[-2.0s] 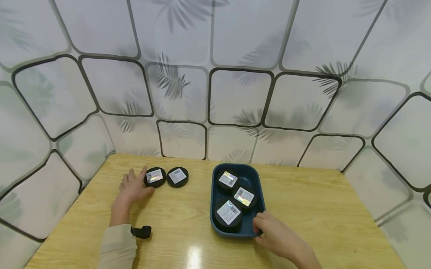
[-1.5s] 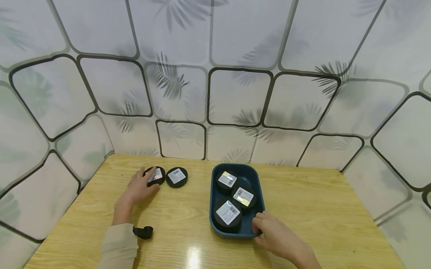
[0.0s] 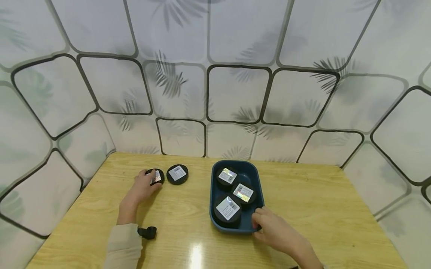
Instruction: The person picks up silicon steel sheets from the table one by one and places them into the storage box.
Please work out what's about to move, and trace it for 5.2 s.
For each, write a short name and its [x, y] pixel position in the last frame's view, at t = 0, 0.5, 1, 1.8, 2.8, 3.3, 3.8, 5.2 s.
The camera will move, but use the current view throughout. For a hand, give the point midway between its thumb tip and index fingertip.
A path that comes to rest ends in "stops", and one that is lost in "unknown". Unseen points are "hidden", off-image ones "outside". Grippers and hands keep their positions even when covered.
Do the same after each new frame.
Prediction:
round black disc with white label: [155, 177] [154, 181] [155, 183] [155, 184] [159, 191] [162, 194] [167, 194] [177, 195]
left hand: [158, 177] [156, 180] [156, 183] [156, 186] [161, 193] [163, 201] [167, 207] [174, 205]

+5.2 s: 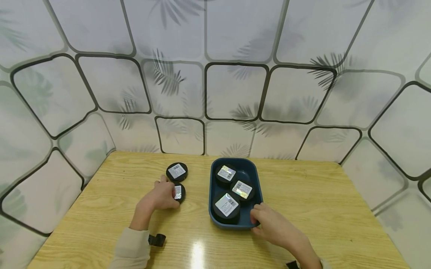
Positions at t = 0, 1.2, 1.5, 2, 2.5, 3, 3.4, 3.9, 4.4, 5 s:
round black disc with white label: [176, 193] [186, 197] [188, 197] [191, 195] [193, 190] [192, 184] [192, 183] [193, 180] [195, 177] [197, 176]
left hand: [174, 203] [184, 206] [186, 206] [188, 204] [191, 200] [192, 191] [196, 187] [199, 183] [199, 181] [202, 181]

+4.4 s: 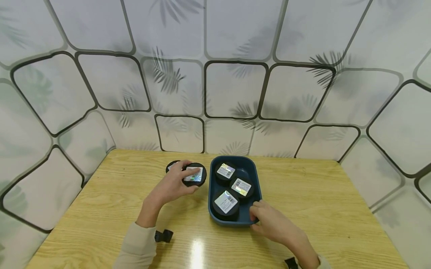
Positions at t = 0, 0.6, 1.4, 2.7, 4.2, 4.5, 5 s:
round black disc with white label: [195, 175] [197, 174] [206, 173] [222, 169] [226, 168] stops
left hand: [199, 179] [201, 179] [211, 177] [226, 173] [230, 172] stops

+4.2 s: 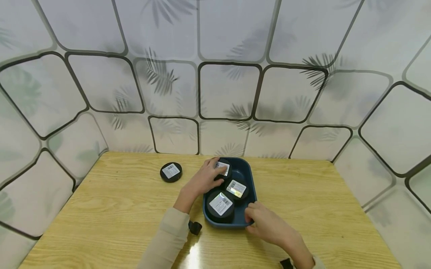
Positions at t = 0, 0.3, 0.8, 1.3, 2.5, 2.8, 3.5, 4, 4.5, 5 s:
left hand: [225, 174] [225, 174] [225, 174] [224, 174] [224, 173] [221, 172] [204, 168] [190, 163] [179, 163] [177, 170]

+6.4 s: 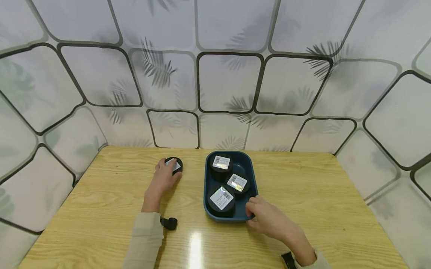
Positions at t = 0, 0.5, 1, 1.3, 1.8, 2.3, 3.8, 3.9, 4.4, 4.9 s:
round black disc with white label: [173, 166] [174, 169] [174, 169] [174, 170] [174, 170] [175, 169] [177, 172] [178, 172] [178, 175] [180, 178]
left hand: [178, 166] [178, 168] [179, 169] [178, 170] [178, 170] [180, 169] [180, 172] [181, 173] [182, 176] [184, 178]

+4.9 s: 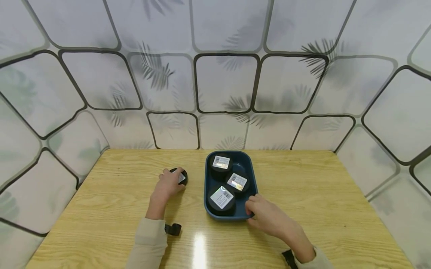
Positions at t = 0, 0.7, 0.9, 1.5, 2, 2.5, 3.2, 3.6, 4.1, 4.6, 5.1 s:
round black disc with white label: [178, 177] [179, 179] [179, 178] [179, 179] [181, 179] [182, 179] [184, 175] [186, 173] [192, 173] [198, 173] [210, 174]
left hand: [184, 178] [185, 180] [185, 180] [185, 179] [186, 180] [188, 179] [189, 175] [192, 172] [199, 173] [205, 175] [216, 176]

